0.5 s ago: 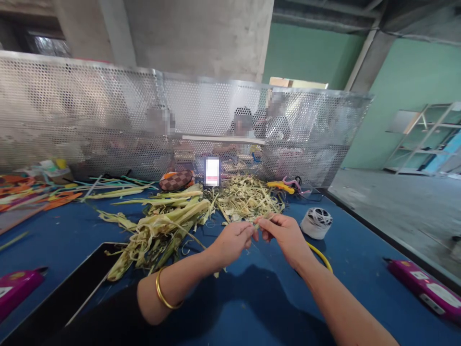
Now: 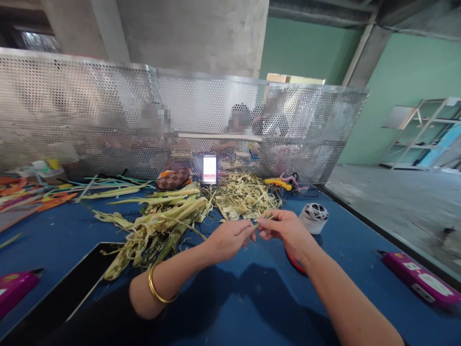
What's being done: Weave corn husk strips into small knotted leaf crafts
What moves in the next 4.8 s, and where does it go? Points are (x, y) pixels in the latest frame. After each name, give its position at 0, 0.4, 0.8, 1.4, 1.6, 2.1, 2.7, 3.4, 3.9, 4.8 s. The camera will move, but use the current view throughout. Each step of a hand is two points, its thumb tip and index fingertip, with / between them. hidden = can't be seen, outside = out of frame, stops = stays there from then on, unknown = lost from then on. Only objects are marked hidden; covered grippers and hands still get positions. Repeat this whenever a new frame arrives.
small bunch of corn husk strips: (255, 227) (244, 260) (241, 252) (240, 224) (238, 233) (234, 249) (232, 250) (228, 258) (228, 259) (234, 270)
spool of white thread: (314, 217) (314, 217) (314, 217) (314, 217) (314, 217) (314, 217) (314, 217) (311, 213) (300, 219) (248, 217)
left hand: (257, 229)/(252, 243) (263, 230)/(261, 239) (263, 230)/(262, 235) (237, 203)/(238, 206) (236, 203)/(235, 206) (233, 203)/(233, 206) (227, 199)/(229, 203) (234, 214)/(233, 218) (236, 217)/(235, 219) (247, 236)/(249, 239)
right hand: (255, 220)/(258, 223) (254, 224)/(258, 229) (255, 221)/(259, 228) (235, 231)/(231, 240) (237, 235)/(232, 243) (231, 273)/(233, 292) (269, 243)/(269, 245) (300, 222)/(294, 224) (292, 205)/(292, 208) (255, 255)/(250, 259)

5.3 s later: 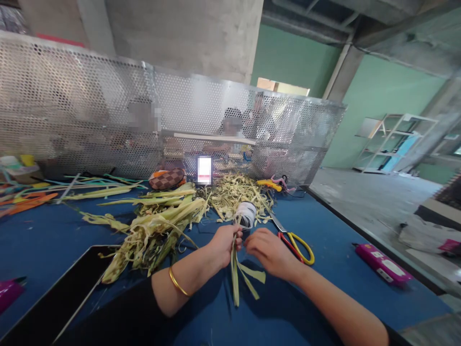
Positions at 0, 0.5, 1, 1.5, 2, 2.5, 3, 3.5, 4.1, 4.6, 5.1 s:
small bunch of corn husk strips: (235, 261) (232, 260) (229, 252) (230, 256) (228, 256) (224, 253) (223, 252) (225, 252) (225, 254) (218, 251) (228, 251)
spool of white thread: (246, 216) (243, 217) (287, 210) (295, 215) (295, 216) (310, 219) stops
red and yellow handled scissors: (290, 242) (290, 242) (290, 242) (290, 242) (290, 242) (288, 240) (304, 283) (311, 278) (285, 264) (299, 261) (314, 245)
left hand: (240, 226)/(241, 229) (232, 218)/(232, 221) (234, 212)/(232, 217) (241, 223)/(241, 226) (237, 223)/(237, 225) (234, 221)/(232, 224) (236, 222)/(234, 224) (236, 221)/(233, 224) (238, 220)/(236, 225) (238, 218)/(235, 220) (248, 213)/(243, 221)
right hand: (252, 245)/(247, 251) (250, 220)/(238, 210) (281, 218)/(284, 200) (298, 225)/(293, 205) (293, 212)/(293, 203) (290, 246)/(290, 239) (320, 281)/(311, 259) (315, 294)/(304, 267) (276, 243)/(273, 259) (295, 262)/(291, 249) (241, 228)/(239, 227)

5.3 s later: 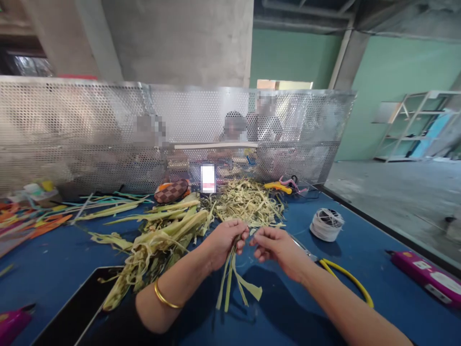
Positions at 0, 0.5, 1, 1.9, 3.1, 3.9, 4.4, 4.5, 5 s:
small bunch of corn husk strips: (232, 267) (233, 267) (232, 269) (226, 274) (259, 270) (233, 222) (202, 245) (202, 245) (264, 253)
left hand: (252, 225)/(247, 234) (254, 231)/(253, 237) (253, 234)/(254, 239) (260, 246)/(257, 251) (269, 275)/(271, 290) (238, 222)/(240, 228) (240, 227)/(242, 230) (241, 227)/(243, 231) (258, 249)/(259, 258)
right hand: (251, 237)/(255, 244) (272, 219)/(278, 228) (278, 214)/(284, 221) (289, 210)/(289, 222) (275, 225)/(281, 236) (259, 253)/(263, 264) (251, 273)/(252, 288) (251, 275)/(252, 292) (283, 217)/(288, 227)

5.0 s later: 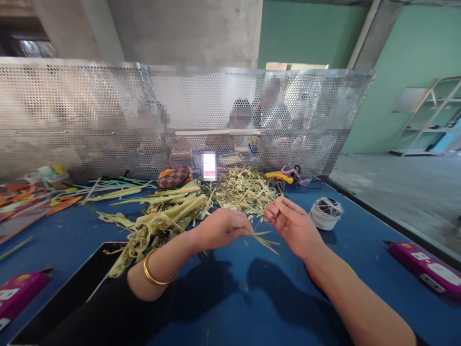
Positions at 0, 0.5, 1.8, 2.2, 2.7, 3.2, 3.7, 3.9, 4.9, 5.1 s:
small bunch of corn husk strips: (256, 235) (195, 231) (232, 215) (222, 240) (250, 259) (223, 256) (232, 251) (232, 251) (235, 258) (234, 263)
left hand: (250, 232)/(251, 240) (237, 217)/(238, 222) (240, 213)/(241, 220) (249, 218)/(249, 226) (245, 259)/(245, 265) (249, 216)/(247, 222) (250, 224)/(252, 227) (248, 225)/(251, 226) (249, 226)/(247, 225) (250, 232)/(250, 225)
right hand: (277, 202)/(281, 212) (242, 248)/(242, 258) (249, 227)/(251, 240) (264, 211)/(268, 220) (251, 233)/(259, 244) (257, 220)/(256, 233) (257, 215)/(258, 225) (256, 217)/(259, 218) (253, 228)/(257, 234) (254, 228)/(259, 234)

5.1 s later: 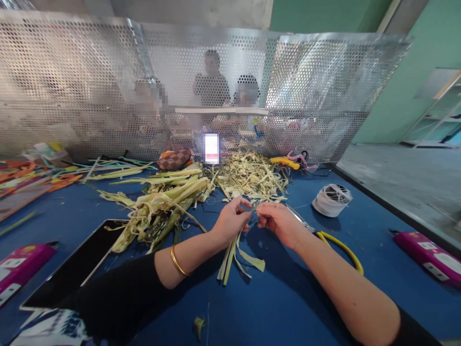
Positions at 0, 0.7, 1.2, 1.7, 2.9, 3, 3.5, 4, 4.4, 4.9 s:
small bunch of corn husk strips: (235, 244) (232, 250) (240, 247) (243, 256) (243, 258) (243, 256) (244, 255) (243, 252) (243, 247) (244, 245)
left hand: (252, 215)/(252, 209) (248, 213)/(247, 216) (247, 215)/(248, 219) (250, 218)/(248, 222) (256, 224)/(255, 229) (256, 223)/(255, 228) (256, 221)/(252, 227) (251, 221)/(250, 219) (255, 218)/(251, 216) (249, 213)/(250, 213)
right hand: (257, 212)/(261, 217) (255, 217)/(257, 225) (254, 215)/(255, 223) (255, 219)/(255, 226) (259, 202)/(254, 197) (258, 206)/(255, 208) (255, 218)/(257, 223) (255, 218)/(255, 219) (249, 213)/(251, 210) (251, 215)/(252, 210)

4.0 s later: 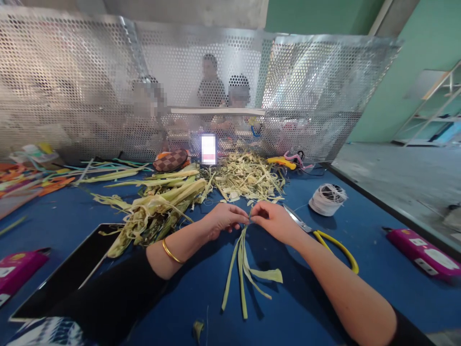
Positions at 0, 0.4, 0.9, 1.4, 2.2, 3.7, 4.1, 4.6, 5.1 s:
small bunch of corn husk strips: (241, 253) (242, 248) (242, 246) (235, 248) (234, 248) (227, 246) (233, 243) (235, 244) (240, 237)
left hand: (249, 222)/(248, 220) (253, 219)/(249, 217) (247, 214)/(248, 214) (247, 212)/(248, 215) (249, 212)/(249, 216) (248, 210)/(245, 215) (252, 211)/(247, 214) (250, 215)/(247, 220) (240, 211)/(240, 215)
right hand: (253, 219)/(253, 220) (247, 214)/(249, 211) (249, 216)/(250, 211) (250, 212)/(250, 210) (249, 213)/(250, 216) (246, 217)/(248, 221) (248, 211)/(250, 217) (252, 207)/(254, 212) (253, 206)/(254, 211)

